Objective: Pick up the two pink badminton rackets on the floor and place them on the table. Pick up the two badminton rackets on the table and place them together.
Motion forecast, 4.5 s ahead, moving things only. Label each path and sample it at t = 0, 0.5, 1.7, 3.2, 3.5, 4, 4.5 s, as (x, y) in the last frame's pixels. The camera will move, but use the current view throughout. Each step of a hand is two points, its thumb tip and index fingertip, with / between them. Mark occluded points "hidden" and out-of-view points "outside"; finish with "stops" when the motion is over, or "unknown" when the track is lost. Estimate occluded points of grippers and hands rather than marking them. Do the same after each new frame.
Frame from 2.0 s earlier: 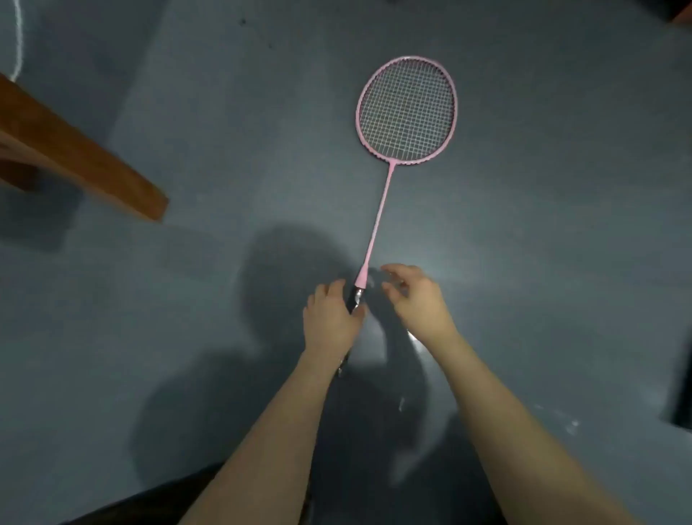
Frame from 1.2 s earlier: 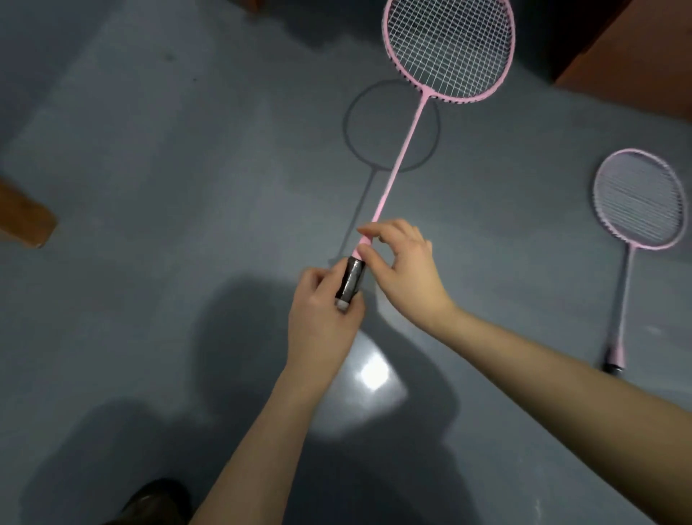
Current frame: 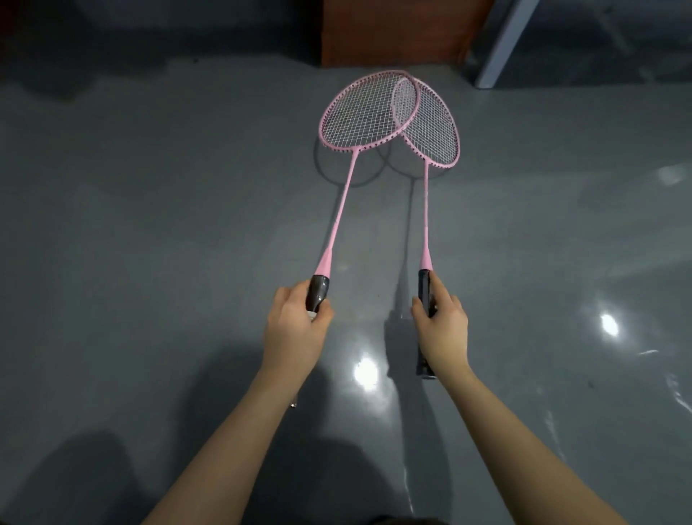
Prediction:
pink badminton racket: (347, 186) outside hidden hidden outside outside outside
pink badminton racket: (426, 200) hidden hidden hidden hidden outside outside
right hand: (419, 299)/(431, 267) (638, 87)/outside unknown

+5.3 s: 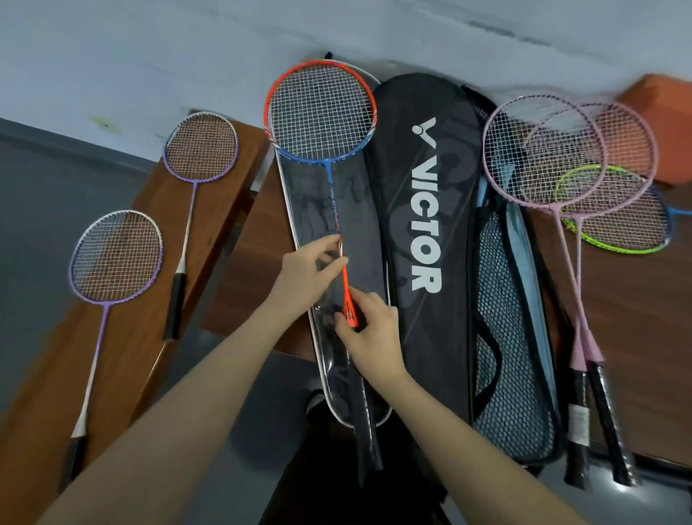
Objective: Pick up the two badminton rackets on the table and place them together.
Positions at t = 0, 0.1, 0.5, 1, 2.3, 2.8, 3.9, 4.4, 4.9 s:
orange and blue badminton racket: (334, 206) (345, 196) (478, 190) (622, 234) (565, 236) (560, 235) (566, 243) stops
green and blue badminton racket: (681, 212) (681, 212) (681, 212) (681, 212) outside outside outside outside outside
left hand: (345, 259)/(344, 234) (365, 257)/(353, 219) (516, 273)/(499, 220) (670, 312)/(650, 263) (592, 283)/(588, 254) (586, 284)/(580, 254) (603, 313)/(586, 283) outside (688, 225)/(640, 181)
right hand: (336, 312)/(339, 288) (355, 313)/(358, 288) (511, 342)/(509, 310) outside/(680, 354) (650, 259)/(643, 261) (665, 266)/(669, 250) outside outside outside

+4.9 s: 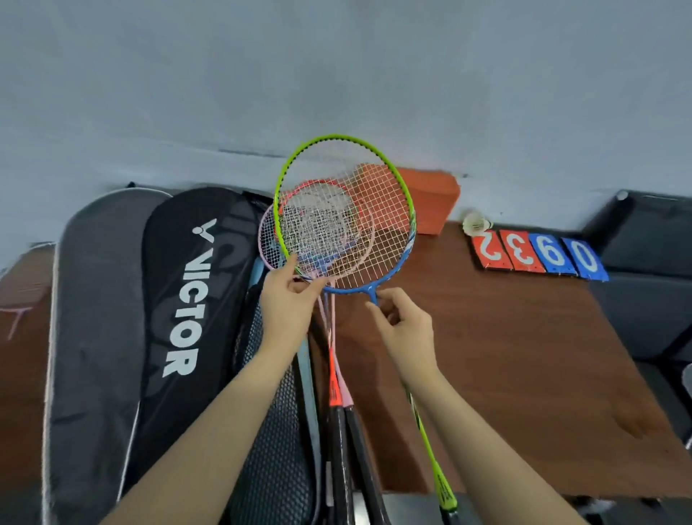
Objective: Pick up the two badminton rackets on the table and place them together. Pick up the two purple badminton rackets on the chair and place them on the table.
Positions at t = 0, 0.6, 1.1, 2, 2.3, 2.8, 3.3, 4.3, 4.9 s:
green and blue badminton racket: (383, 316) (329, 289) (326, 300) stops
left hand: (323, 273)/(290, 247) (289, 252)/(278, 234) (303, 303)/(301, 285) outside outside outside outside outside outside
right hand: (368, 305)/(372, 301) (321, 287)/(321, 269) (355, 315)/(356, 300) outside outside outside outside outside outside

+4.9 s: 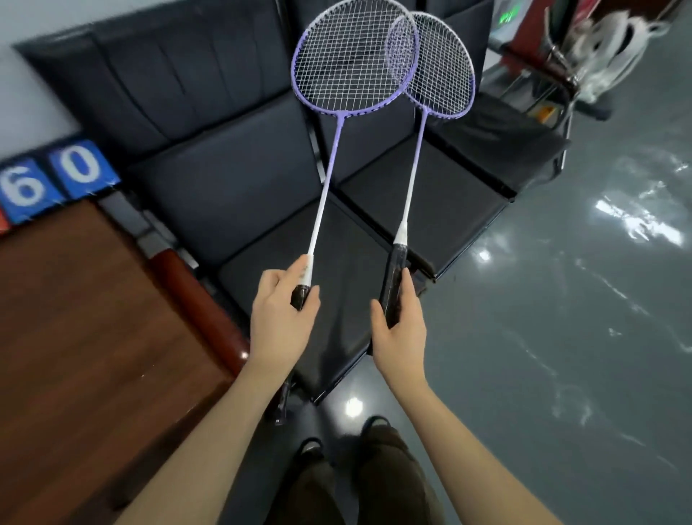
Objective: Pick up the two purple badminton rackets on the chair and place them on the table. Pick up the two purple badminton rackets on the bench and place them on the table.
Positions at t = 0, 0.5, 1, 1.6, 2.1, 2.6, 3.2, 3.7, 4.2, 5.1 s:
purple and white badminton racket: (330, 168) (134, 291) hidden hidden outside outside outside stops
purple and white badminton racket: (416, 157) (262, 220) outside outside outside outside outside outside stops
left hand: (315, 289)/(307, 255) outside unknown
right hand: (376, 302)/(406, 267) outside/(297, 491) outside outside outside outside outside outside unknown

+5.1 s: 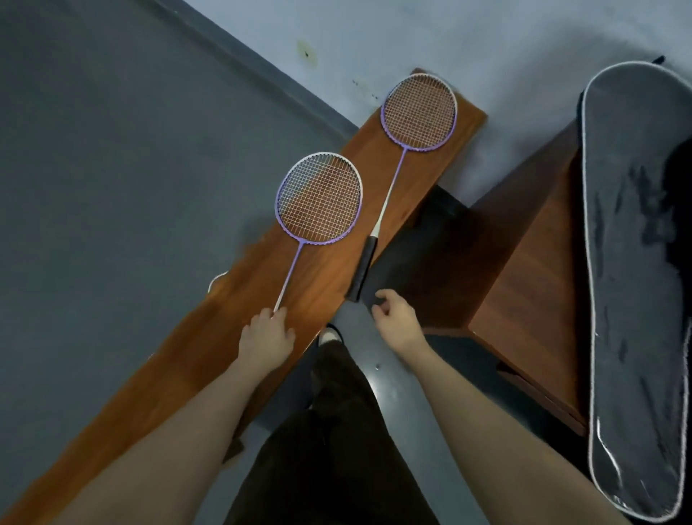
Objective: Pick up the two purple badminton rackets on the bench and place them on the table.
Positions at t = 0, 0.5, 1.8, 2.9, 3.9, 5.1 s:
purple and white badminton racket: (290, 274) (294, 268) (412, 278) outside outside outside
purple and white badminton racket: (394, 181) (394, 177) (653, 114) outside outside outside
left hand: (292, 323)/(285, 305) (291, 280)/(288, 256) (409, 308)/(418, 257) outside outside outside
right hand: (375, 306)/(376, 292) (349, 247)/(378, 227) (534, 408)/(607, 366) outside outside outside

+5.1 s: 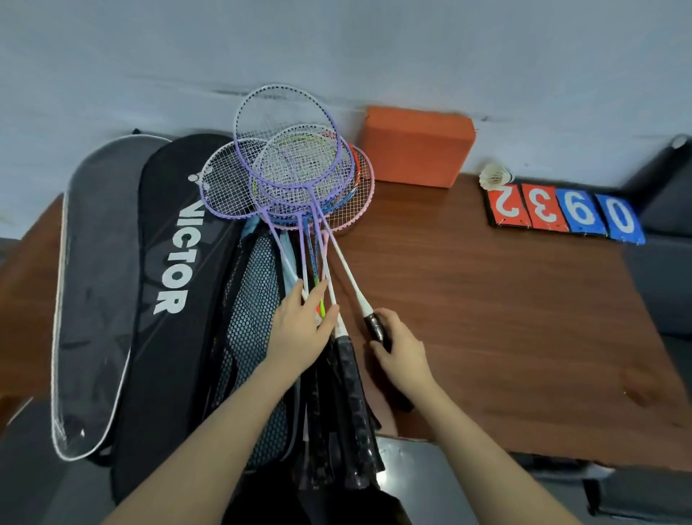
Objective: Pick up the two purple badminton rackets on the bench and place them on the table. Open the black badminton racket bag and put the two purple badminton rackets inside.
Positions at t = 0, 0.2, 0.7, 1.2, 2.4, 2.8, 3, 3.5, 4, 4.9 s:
black Victor racket bag: (175, 303) (175, 303) (175, 303) (178, 288) (71, 284) (66, 296) (55, 296) (71, 282) (33, 266) (178, 252)
left hand: (336, 305)/(325, 276) (336, 303)/(326, 277) (196, 301)/(198, 291) (114, 297)/(118, 276) (51, 288)/(26, 262) (67, 281)/(82, 269) (76, 245)/(83, 239) (46, 249)/(44, 225) (42, 268)/outside (178, 217)/(176, 195)
right hand: (373, 344)/(372, 312) (372, 325)/(375, 301) (252, 292)/(248, 280) (162, 294)/(183, 274) (100, 274)/(101, 248) (81, 292)/(77, 269) (65, 296)/(64, 280) (102, 281)/(121, 259) (69, 255)/(63, 229) (309, 230)/(314, 223)

